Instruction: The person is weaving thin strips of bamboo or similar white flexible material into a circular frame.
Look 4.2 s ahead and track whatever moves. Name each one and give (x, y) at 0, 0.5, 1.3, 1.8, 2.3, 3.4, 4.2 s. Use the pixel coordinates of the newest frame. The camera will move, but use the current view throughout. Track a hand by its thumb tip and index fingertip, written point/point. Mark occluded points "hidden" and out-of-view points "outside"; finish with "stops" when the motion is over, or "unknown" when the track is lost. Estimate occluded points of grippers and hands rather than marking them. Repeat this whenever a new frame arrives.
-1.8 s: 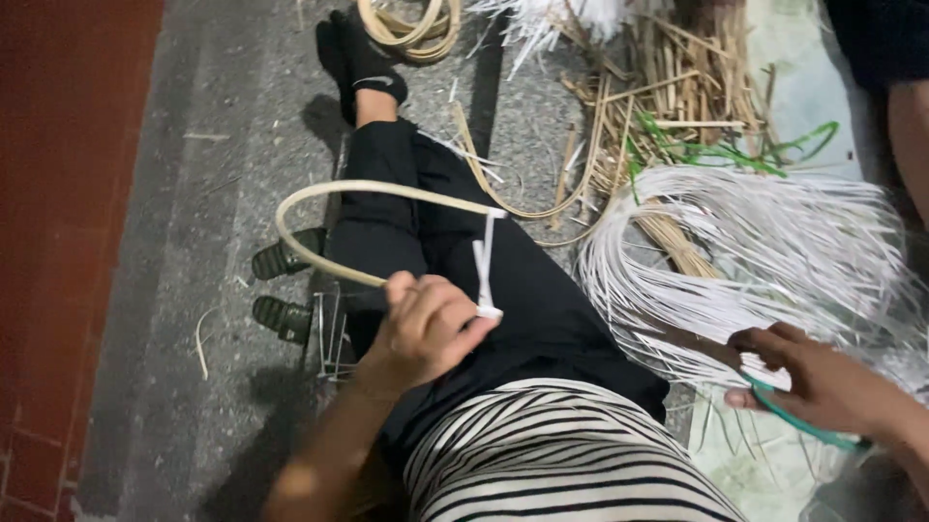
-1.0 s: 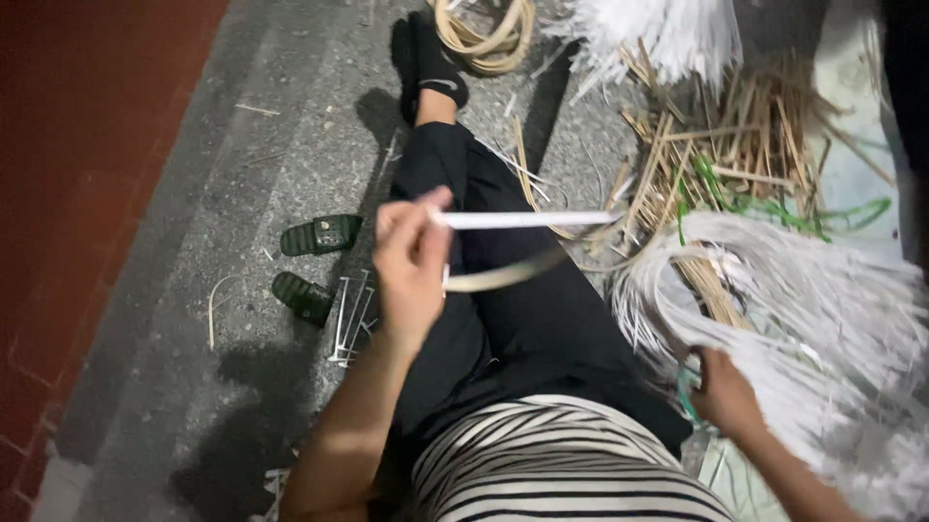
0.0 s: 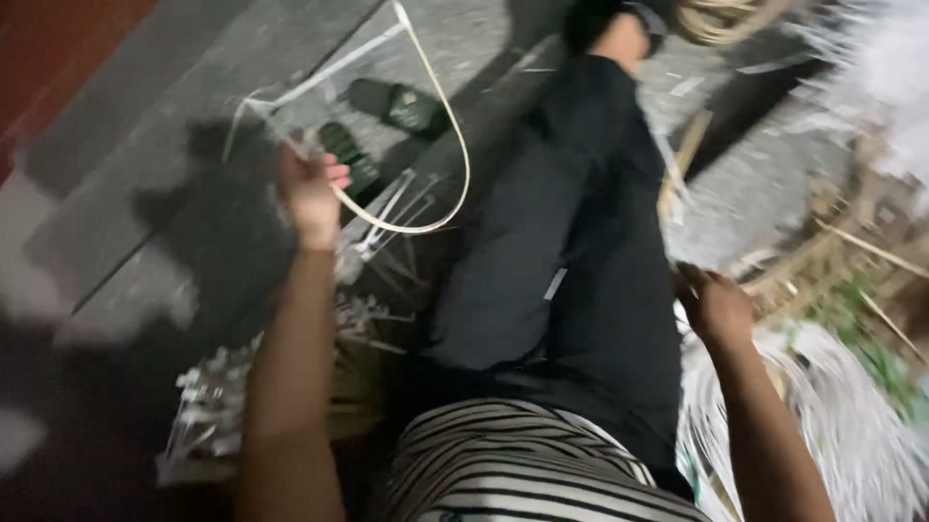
bamboo arch frame with white-wrapped crossbar: (377, 138) (392, 237) hidden hidden hidden hidden hidden
U-shaped bamboo strip: hidden (683, 274) (506, 371) (471, 346) (506, 359) (599, 354) (599, 354)
left hand: (326, 160)/(315, 140) (393, 240)/(371, 243) (583, 246)/(574, 219) (560, 221)/(553, 203) (559, 183)/(567, 167) (533, 189)/(547, 172) (527, 201)/(537, 179)
right hand: (679, 275)/(686, 264) (720, 291)/(714, 284) (553, 398)/(540, 357) (526, 407)/(509, 358) (723, 311)/(715, 306) (877, 232)/(880, 231) (865, 216)/(868, 216)

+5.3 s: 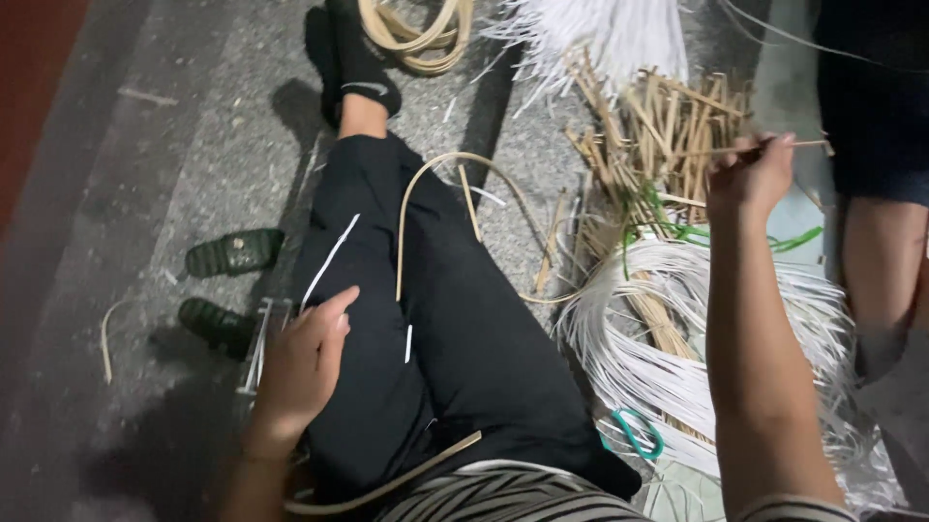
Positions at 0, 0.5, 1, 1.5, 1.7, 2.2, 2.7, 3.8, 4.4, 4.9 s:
U-shaped bamboo strip: (312, 509) (312, 509) (312, 509) (246, 452) (246, 450) (251, 445) (276, 410) (270, 419) (266, 439) (268, 441)
short bamboo crossbar stick: (755, 148) (644, 219) (488, 368) (453, 398) (455, 399) (456, 399) (458, 400) (465, 402) (452, 401) (454, 401)
long white binding strip: hidden hidden hidden hidden hidden hidden hidden (723, 296) (510, 243) (523, 255)
left hand: (340, 316)/(351, 290) (342, 322)/(354, 298) (379, 327)/(389, 304) (427, 344)/(430, 334) (435, 345)/(441, 334) (443, 353)/(441, 341) (448, 354)/(450, 340) (446, 339)/(443, 331) (437, 349)/(433, 342) (436, 344)/(433, 339)
right hand: (795, 131)/(765, 136) (669, 178)/(651, 184) (487, 360)/(478, 378) (447, 386)/(447, 395) (445, 388)/(446, 395) (444, 387)/(443, 390) (447, 390)/(433, 371) (685, 277)/(659, 266) (620, 178)/(597, 170) unknown

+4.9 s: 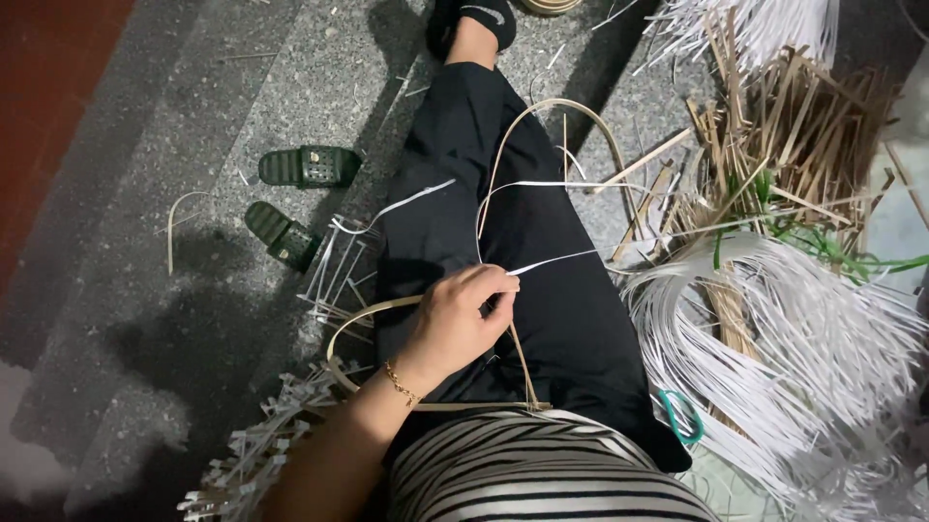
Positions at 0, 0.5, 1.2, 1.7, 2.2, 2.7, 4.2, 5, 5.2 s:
U-shaped bamboo strip: (330, 351) (338, 347) (335, 349) (332, 352) (334, 356) (328, 362) (331, 360) (329, 383) (322, 383)
long white binding strip: (606, 232) (629, 247) (643, 263) (629, 341) (588, 246) (535, 314) (553, 258) (540, 300) (536, 303)
left hand: (512, 294)/(511, 287) (521, 291)/(518, 277) (523, 303)/(517, 297) (517, 303)/(518, 294) (531, 310)/(530, 296) (523, 297)/(524, 290) (512, 291)/(519, 284) (529, 318)/(533, 304) (518, 311)/(527, 298)

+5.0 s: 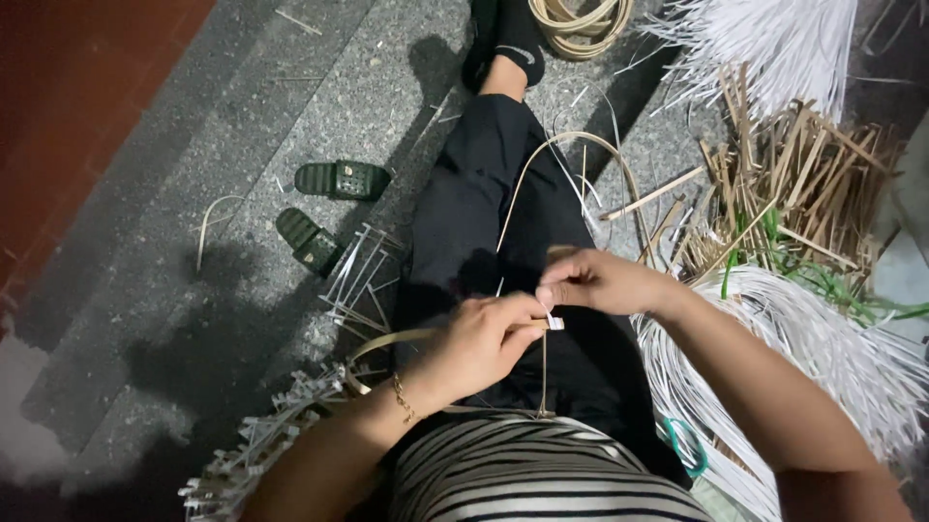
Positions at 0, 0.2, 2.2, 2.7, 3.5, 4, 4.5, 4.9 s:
U-shaped bamboo strip: (350, 370) (343, 370) (344, 358) (349, 369) (352, 355) (418, 322) (457, 303) (440, 328)
short bamboo crossbar stick: (546, 368) (537, 366) (530, 356) (540, 374) (528, 357) (521, 390) (435, 275) (482, 318)
long white binding strip: (552, 312) (547, 316) (596, 294) (573, 249) (535, 376) (540, 279) (536, 218) (522, 255)
left hand: (542, 325)/(546, 313) (532, 319)/(540, 308) (525, 300)/(514, 296) (532, 323)/(519, 320) (510, 303)/(509, 298) (498, 340)/(492, 314) (385, 247)/(387, 237) (432, 287)/(436, 280)
right hand: (544, 298)/(546, 304) (546, 330)/(550, 333) (903, 390)/(911, 371) (544, 285)/(548, 310) (610, 365)/(602, 374) (557, 248)/(548, 275) (623, 271)/(609, 249) (535, 371)/(508, 335)

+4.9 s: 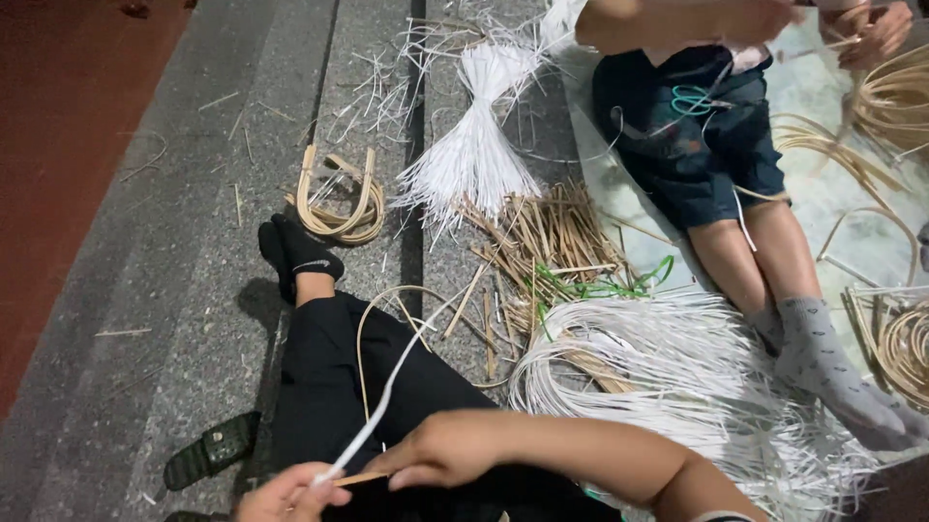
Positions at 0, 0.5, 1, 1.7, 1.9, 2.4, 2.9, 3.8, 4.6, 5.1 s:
U-shaped bamboo strip: (339, 514) outside outside outside outside outside outside outside outside outside
short bamboo crossbar stick: (363, 476) (381, 410) (400, 404) (348, 457) (402, 499) (390, 479) (400, 489) (422, 498) (399, 487) (376, 453)
long white binding strip: (386, 394) (402, 314) (446, 393) (440, 443) (412, 459) (328, 459) (339, 455) (480, 428) (452, 421) (434, 436)
left hand: (319, 479)/(322, 469) (342, 421)/(354, 425) (329, 426)/(331, 411) (270, 459)/(262, 466) (323, 487)/(314, 489) (325, 490)/(316, 494) (321, 505)/(320, 495) (331, 500)/(333, 504) (322, 493)/(330, 505) (309, 491)/(322, 477)
right hand: (399, 491)/(366, 477) (335, 392)/(296, 367) (379, 485)/(376, 477) (615, 442)/(599, 427) (372, 427)/(343, 424) (339, 447)/(348, 432) (344, 423)/(354, 427) (365, 507)/(354, 514) (366, 518)/outside outside

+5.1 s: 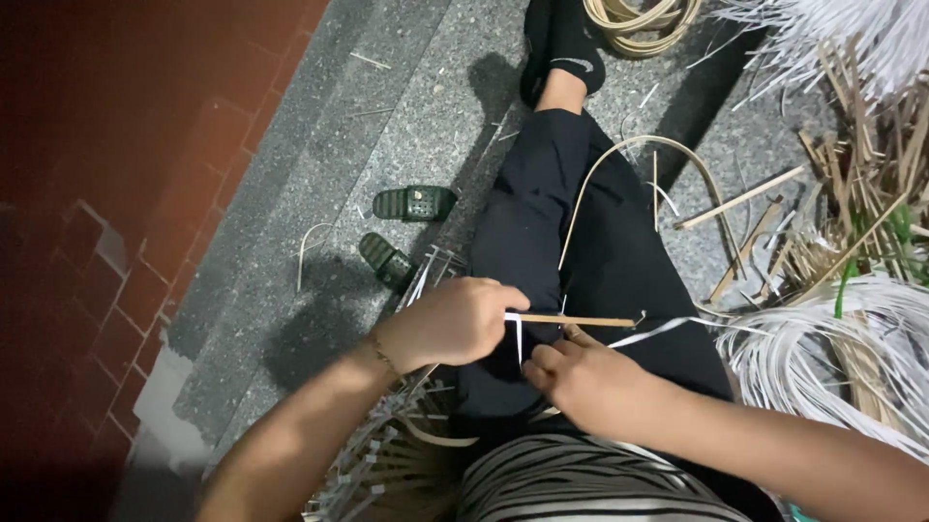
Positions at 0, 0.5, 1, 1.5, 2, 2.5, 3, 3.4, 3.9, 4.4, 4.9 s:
U-shaped bamboo strip: (415, 432) (420, 421) (410, 432) (413, 428) (410, 432) (408, 435) (407, 435) (407, 435) (409, 438) (564, 393) (429, 434)
short bamboo crossbar stick: (575, 320) (598, 400) (602, 367) (598, 354) (580, 341) (586, 342) (585, 350) (579, 348) (586, 362) (592, 419) (592, 378)
long white binding strip: (639, 336) (530, 358) (532, 371) (539, 380) (532, 376) (534, 374) (528, 378) (533, 374) (534, 381) (551, 363) (549, 323)
left hand: (503, 315)/(517, 308) (528, 366)/(519, 356) (530, 346)/(524, 343) (534, 345)/(519, 341) (516, 330)/(504, 330) (526, 336)/(512, 336) (517, 342)/(506, 343) (523, 340)/(507, 344) (522, 349)/(510, 350) (542, 401)/(530, 392) (533, 371)/(519, 366)
right hand: (554, 398)/(525, 371) (549, 328)/(525, 312) (534, 406)/(527, 407) (550, 418)/(534, 419) (557, 432)/(542, 435) (563, 429)/(541, 422) (547, 416)/(524, 414) (570, 426)/(544, 425) (550, 424)/(543, 425) (562, 354)/(567, 366) (565, 299)/(568, 310)

